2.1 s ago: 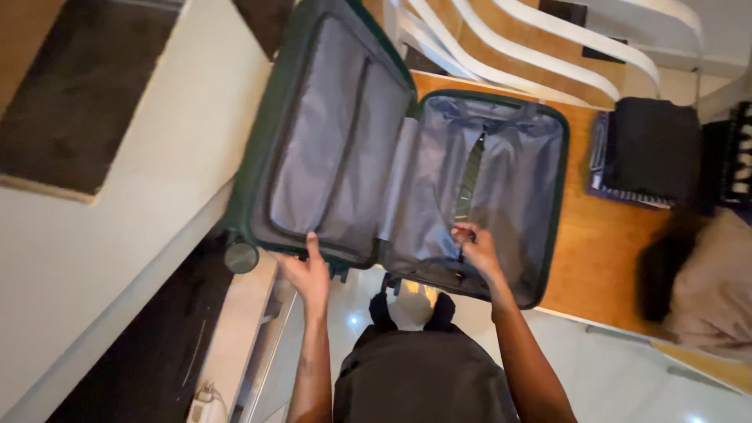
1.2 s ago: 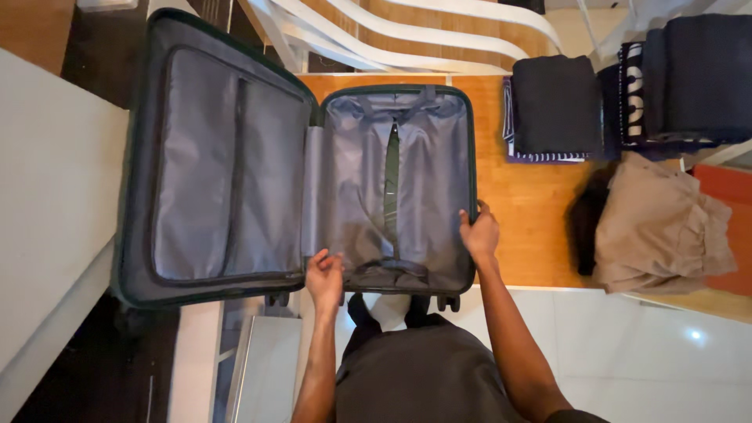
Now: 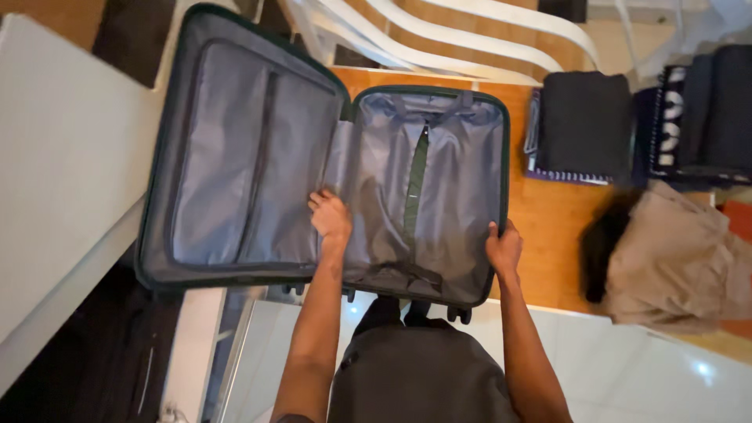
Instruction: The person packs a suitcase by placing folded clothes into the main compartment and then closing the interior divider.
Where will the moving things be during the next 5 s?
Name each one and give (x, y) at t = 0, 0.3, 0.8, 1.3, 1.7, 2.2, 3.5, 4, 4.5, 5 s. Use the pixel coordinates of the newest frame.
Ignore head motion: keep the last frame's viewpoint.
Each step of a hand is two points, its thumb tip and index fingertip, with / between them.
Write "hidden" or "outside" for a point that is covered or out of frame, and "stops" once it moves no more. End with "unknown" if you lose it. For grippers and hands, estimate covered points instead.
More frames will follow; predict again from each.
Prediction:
green hard-shell suitcase with gray lining: (336, 188) (347, 190) (352, 189) (355, 190) (357, 188) (341, 189) stops
folded beige shorts: (676, 258) (676, 258) (676, 258) (676, 258) (676, 258) (676, 258) (676, 258) (671, 278) (695, 278) (706, 282)
left hand: (349, 206)/(324, 195) (354, 210)/(332, 200) (357, 210)/(333, 188) (362, 210)/(339, 189) (368, 211)/(344, 189) (404, 258)/(400, 221) (558, 292)/(564, 277) (605, 258)/(587, 236) (648, 269)/(630, 238) (691, 300)/(659, 256)
right hand: (492, 222)/(497, 221) (501, 224)/(506, 221) (504, 226)/(508, 224) (511, 226)/(515, 224) (512, 225)/(522, 221) (441, 247)/(443, 239) (625, 312)/(625, 309) (699, 292)/(735, 294) (702, 283)/(699, 270) (697, 284)/(694, 269)

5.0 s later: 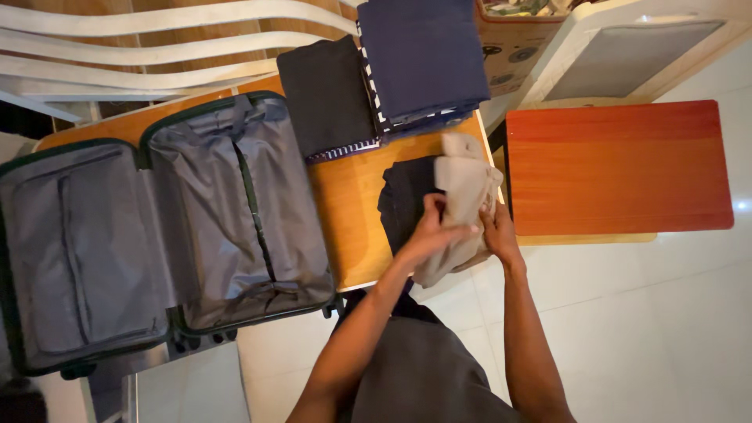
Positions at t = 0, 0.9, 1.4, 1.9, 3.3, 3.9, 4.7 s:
folded beige shorts: (462, 206) (428, 219) (326, 214) (289, 243) (299, 247) (304, 246) (288, 241)
left hand: (469, 224)/(442, 192) (374, 220)/(393, 220) (229, 236)/(275, 219) (195, 249)/(214, 233) (226, 240)/(219, 216) (218, 232)/(221, 219) (263, 244)/(246, 210)
right hand: (483, 205)/(485, 191) (493, 255)/(463, 224) (329, 238)/(337, 213) (268, 241)/(279, 215) (247, 231)/(255, 206) (251, 224)/(256, 218) (255, 248)/(255, 209)

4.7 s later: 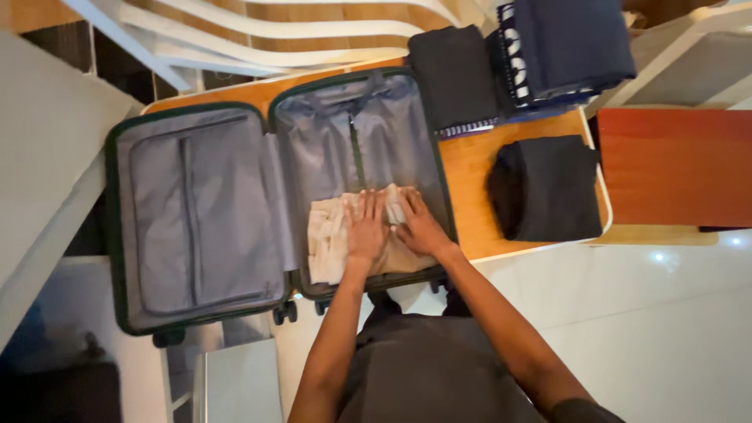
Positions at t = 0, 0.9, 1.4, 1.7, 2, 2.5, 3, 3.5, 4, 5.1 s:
folded beige shorts: (367, 235) (328, 237) stops
folded black garment: (546, 188) (538, 198) (549, 196) (558, 196) (557, 211) (458, 205) (392, 228) (383, 236) (383, 235) (385, 241)
left hand: (388, 228)/(380, 192) (538, 221)/(509, 212) (559, 202)/(532, 196) (569, 205)/(532, 181) (560, 232)/(537, 202) (431, 231)/(438, 220) (284, 280)/(341, 249) (344, 264)/(321, 247) (379, 220)/(357, 183) (375, 222)/(352, 191)
right hand: (394, 228)/(400, 189) (572, 232)/(610, 214) (610, 221)/(610, 215) (626, 222)/(618, 208) (648, 209)/(607, 199) (572, 185)/(518, 190) (419, 231)/(414, 215) (398, 234)/(427, 189) (401, 277)/(399, 200) (383, 248)/(376, 181)

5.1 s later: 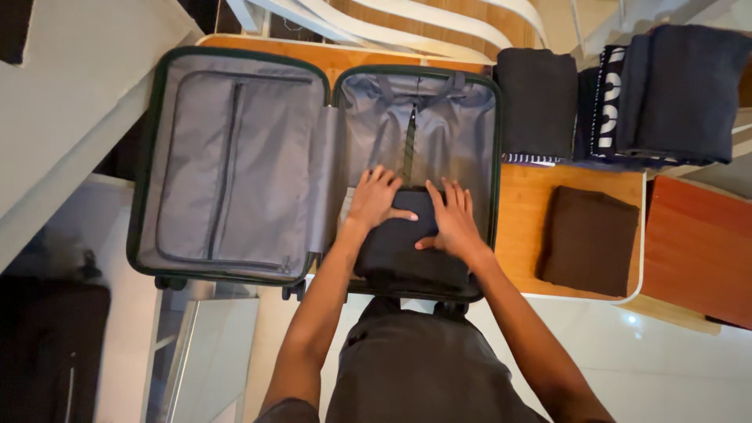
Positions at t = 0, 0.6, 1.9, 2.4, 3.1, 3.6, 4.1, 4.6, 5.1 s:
folded black garment: (411, 239) (411, 225) (378, 229) (378, 229) (378, 229) (378, 229) hidden hidden hidden
folded brown garment: (587, 240) (587, 240) (571, 245) (589, 262) (550, 264) (443, 230) (412, 241) (409, 238) (404, 238)
left hand: (416, 221)/(398, 182) (422, 246)/(418, 201) (567, 255)/(548, 228) (582, 260)/(580, 254) (524, 239)/(538, 243) (404, 264)/(424, 232) (376, 245)/(357, 217) (408, 237)/(404, 200) (406, 236)/(402, 200)
right hand: (418, 249)/(429, 180) (403, 266)/(427, 207) (603, 265)/(624, 266) (644, 265)/(612, 263) (599, 270)/(585, 244) (513, 231)/(493, 218) (443, 234)/(469, 206) (407, 236)/(421, 203) (405, 234)/(419, 202)

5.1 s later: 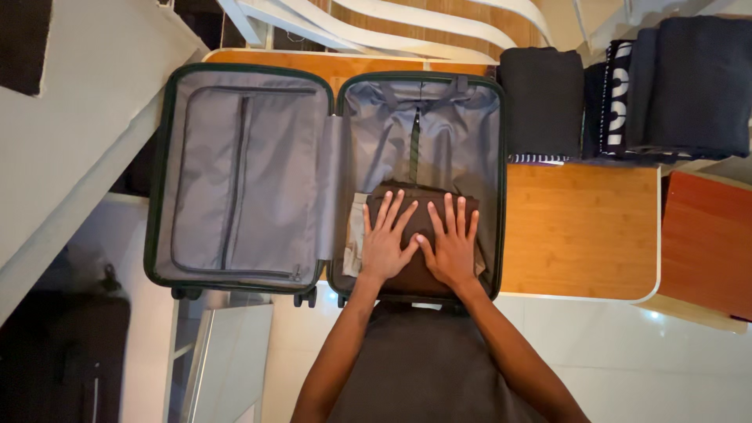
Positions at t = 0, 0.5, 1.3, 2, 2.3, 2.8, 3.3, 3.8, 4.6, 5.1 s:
folded brown garment: (417, 240) (421, 245) (416, 250) (420, 253) (420, 254) (421, 258) (421, 260) (425, 247) (441, 251) (441, 251)
left hand: (420, 237)/(415, 201) (415, 259)/(396, 218) (397, 253)/(353, 227) (410, 272)/(370, 239) (410, 272)/(372, 239) (410, 273)/(379, 243) (412, 278)/(392, 253) (425, 221)/(417, 193) (518, 224)/(519, 213) (626, 176)/(620, 157)
right hand: (419, 235)/(432, 203) (395, 221)/(410, 178) (376, 225)/(390, 181) (381, 212)/(388, 186) (383, 213)/(392, 195) (370, 221)/(382, 199) (366, 212)/(378, 173) (433, 213)/(438, 187) (557, 236)/(562, 226) (723, 198)/(727, 189)

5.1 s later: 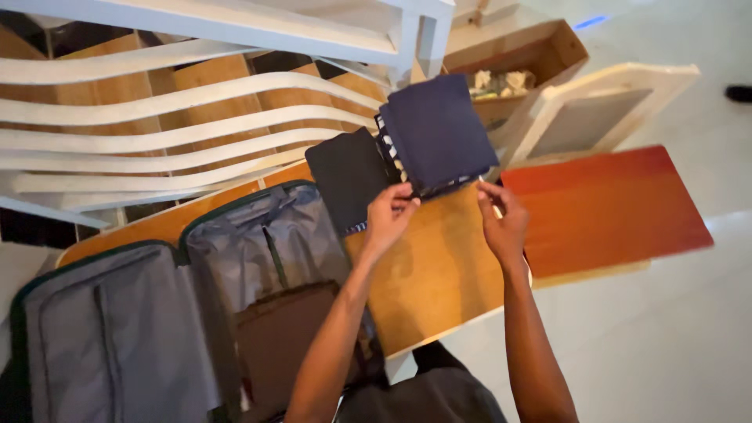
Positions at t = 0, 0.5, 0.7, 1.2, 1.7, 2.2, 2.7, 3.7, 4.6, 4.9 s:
folded navy garment: (438, 132) (445, 127) (443, 129) (450, 131) (365, 263) (335, 340) (334, 327) (294, 263) (264, 232) (260, 235)
left hand: (416, 200)/(409, 185) (439, 140)/(429, 146) (439, 128)/(433, 129) (447, 143)/(425, 116) (340, 313)/(323, 276) (304, 414)/(275, 372) (299, 381)/(268, 347) (253, 273)/(235, 258) (224, 241)/(196, 230) (236, 248)/(205, 231)
right hand: (480, 193)/(482, 184) (456, 160)/(460, 138) (461, 160)/(462, 137) (530, 130)/(519, 131) (403, 259)/(384, 253) (343, 369)/(339, 344) (335, 349)/(337, 323) (282, 270)/(289, 250) (260, 238)/(267, 222) (254, 242)/(263, 221)

